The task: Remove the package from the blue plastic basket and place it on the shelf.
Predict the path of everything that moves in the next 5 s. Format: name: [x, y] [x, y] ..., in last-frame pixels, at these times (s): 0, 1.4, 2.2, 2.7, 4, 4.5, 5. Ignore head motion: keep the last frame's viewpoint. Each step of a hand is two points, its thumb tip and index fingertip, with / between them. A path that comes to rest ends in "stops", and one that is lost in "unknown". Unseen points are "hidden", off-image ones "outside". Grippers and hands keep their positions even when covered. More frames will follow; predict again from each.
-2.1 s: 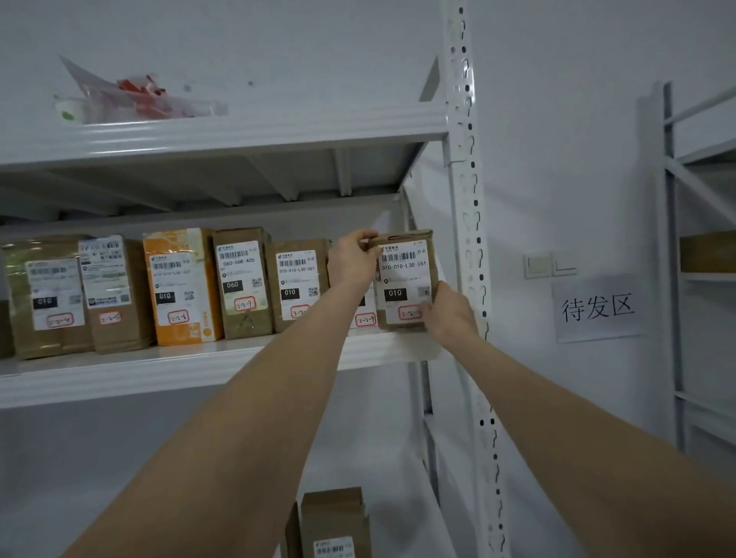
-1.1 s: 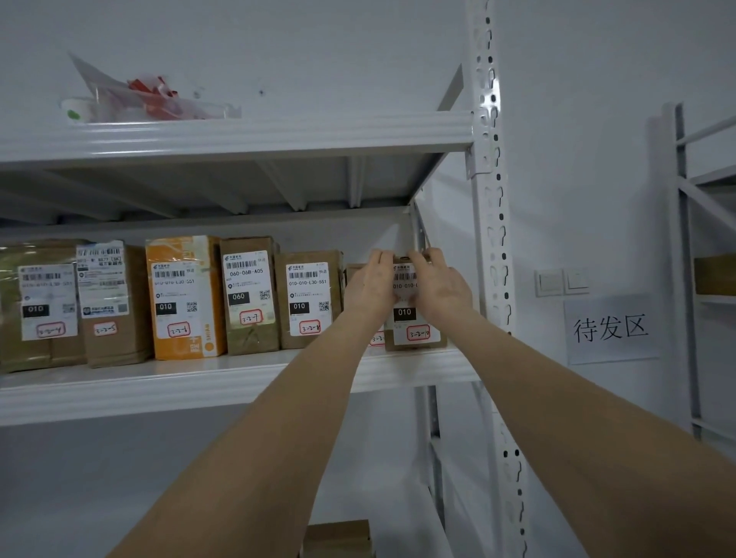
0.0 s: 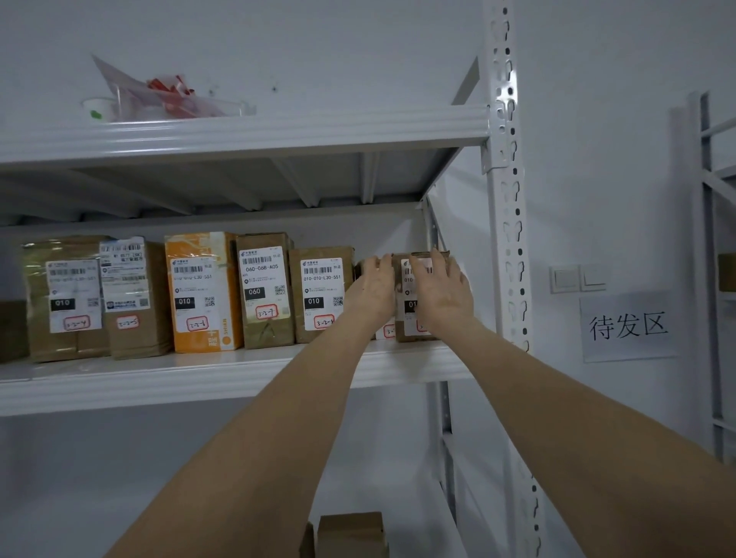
left hand: [384, 299]/[385, 254] outside outside outside outside outside outside
right hand: [426, 303]/[418, 255] outside outside outside outside outside outside

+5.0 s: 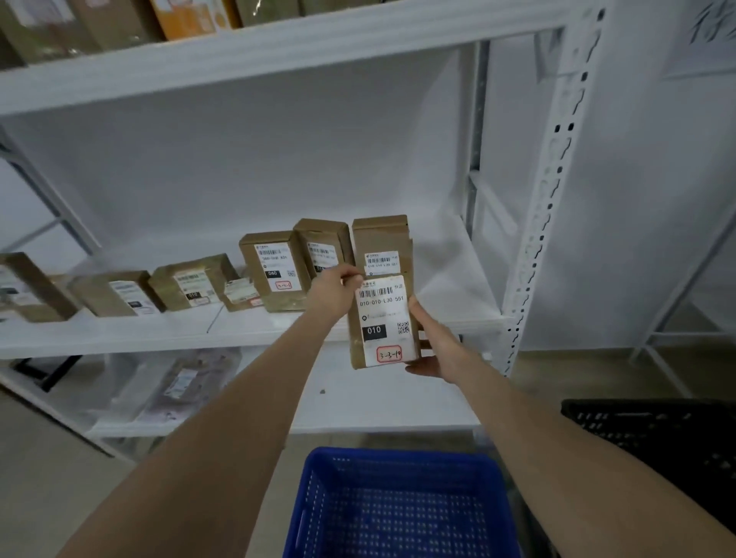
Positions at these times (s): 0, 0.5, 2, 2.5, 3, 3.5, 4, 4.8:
olive-brown taped package: [383, 321] [344, 282] [432, 246] [449, 272] [445, 273] [446, 263] [445, 253] [447, 252]
left hand: [357, 274]/[362, 273] [307, 233]/[315, 231] [398, 234]/[404, 210] [422, 272]/[427, 249] [423, 268]/[430, 248] [428, 277]/[435, 249] [430, 268]/[434, 237] [403, 294]/[411, 271]
right hand: [407, 297]/[398, 330] [355, 280]/[359, 299] [449, 264]/[465, 234] [469, 286]/[476, 267] [461, 275]/[462, 241] [448, 277]/[442, 245] [446, 270]/[442, 236] [446, 274]/[439, 242]

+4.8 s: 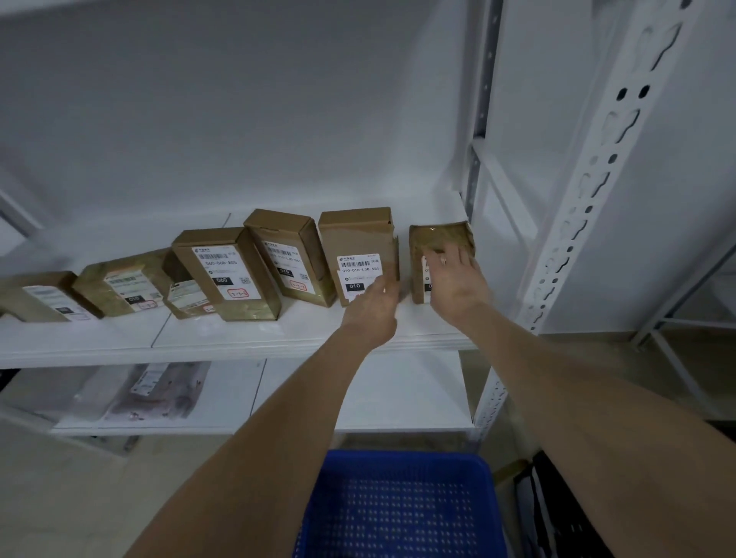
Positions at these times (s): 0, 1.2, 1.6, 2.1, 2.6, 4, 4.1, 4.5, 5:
small brown cardboard package: hidden outside outside [338, 548] [327, 472] [279, 408] [279, 407] [283, 407] [296, 416]
left hand: [383, 314]/[394, 282] [311, 554]/[318, 537] outside [340, 535]/[336, 533] [318, 473]/[315, 482] [251, 375]/[258, 356] [254, 372]/[256, 353] [269, 366]/[269, 347] [284, 366]/[274, 364]
right hand: [439, 288]/[431, 244] [343, 549]/[358, 528] outside [348, 532]/[348, 537] [341, 484]/[343, 484] [307, 419]/[314, 397] [305, 419]/[312, 395] [312, 421]/[319, 400] [327, 429]/[336, 412]

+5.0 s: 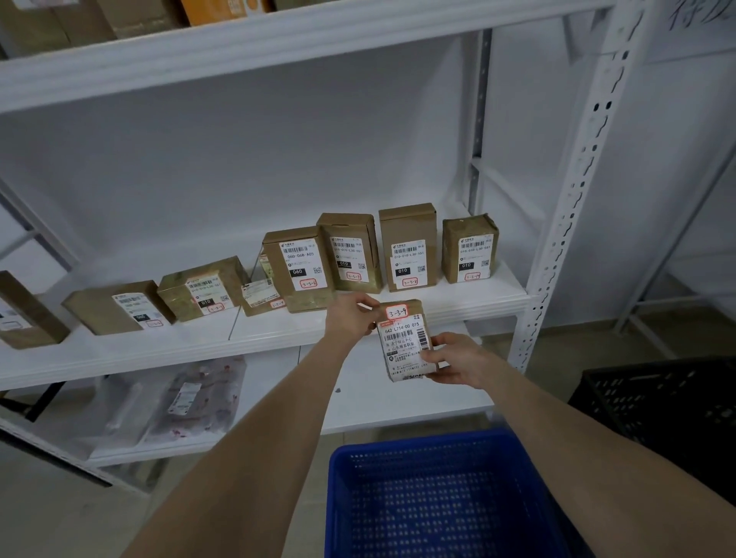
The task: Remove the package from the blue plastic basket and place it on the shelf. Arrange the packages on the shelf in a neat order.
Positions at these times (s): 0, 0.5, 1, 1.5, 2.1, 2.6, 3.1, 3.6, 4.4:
small brown cardboard package: [405, 339] [409, 307] [427, 266] [427, 265] [439, 260] [434, 254] [436, 250] [440, 248] [386, 277]
left hand: [384, 311]/[378, 309] [399, 294]/[393, 275] [414, 265]/[417, 251] [413, 268]/[413, 252] [421, 260]/[422, 250] [416, 254]/[419, 243] [415, 260]/[412, 241] [387, 281]/[382, 259] [216, 367]/[220, 339]
right hand: [420, 358]/[421, 349] [411, 328]/[425, 314] [437, 280]/[441, 273] [433, 271]/[434, 250] [453, 266]/[451, 252] [450, 259]/[447, 246] [451, 263]/[447, 240] [434, 266]/[433, 242] [263, 363]/[266, 328]

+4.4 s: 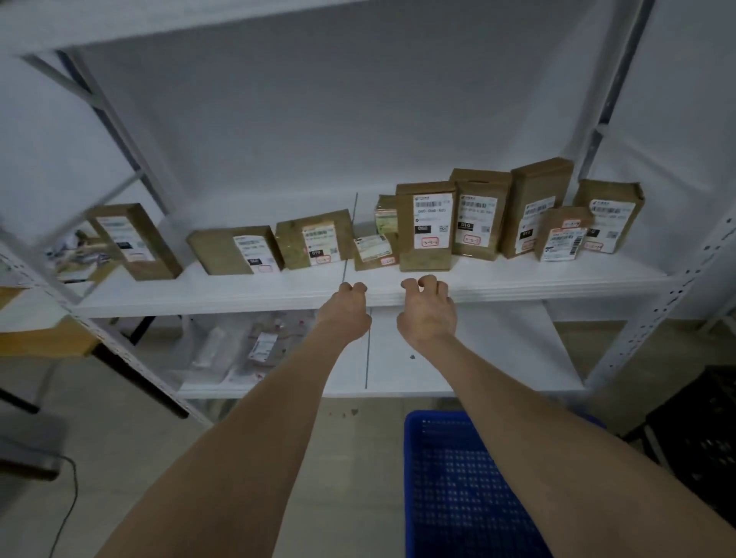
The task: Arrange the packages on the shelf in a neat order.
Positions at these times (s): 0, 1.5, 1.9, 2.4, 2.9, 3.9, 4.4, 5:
left hand: [361, 312]/[360, 285] [118, 80]/[134, 83] outside outside outside outside outside outside
right hand: [408, 312]/[408, 279] [143, 74]/[151, 79] outside outside outside outside outside outside

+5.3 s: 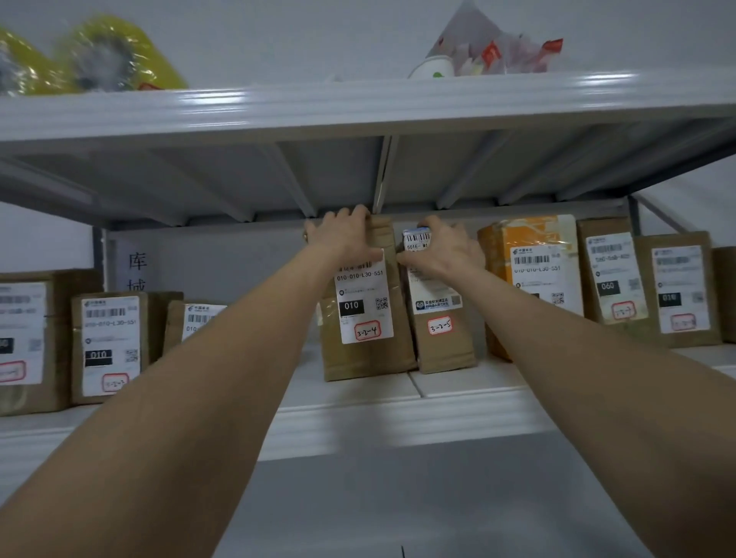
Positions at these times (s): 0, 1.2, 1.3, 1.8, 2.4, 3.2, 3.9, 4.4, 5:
large yellow-taped box marked 3-2-4: [363, 299] [306, 307] [305, 304] [289, 301] stops
narrow brown box marked 3-2-5: [437, 299] [373, 303] [373, 301] [377, 287] stops
orange and white box: [534, 282] [534, 282] [534, 282] [534, 282] [537, 291] [520, 293] [450, 299] stops
narrow brown box marked 3-2-7: [614, 280] [614, 280] [614, 280] [614, 280] [614, 280] [599, 290] [523, 295] [520, 294] [522, 289]
left hand: [384, 253]/[365, 212] [342, 245]/[315, 215] [340, 245]/[316, 213] [463, 274]/[456, 238] [561, 258]/[539, 194] [573, 241]/[532, 214] [489, 242]/[460, 214] [488, 233]/[462, 206] [687, 254]/[657, 203]
right hand: [395, 254]/[420, 226] [358, 294]/[392, 272] [365, 296]/[401, 269] [494, 314]/[509, 267] [584, 280]/[617, 224] [562, 248]/[578, 217] [490, 256]/[511, 219] [490, 249]/[511, 212] [685, 248]/[705, 199]

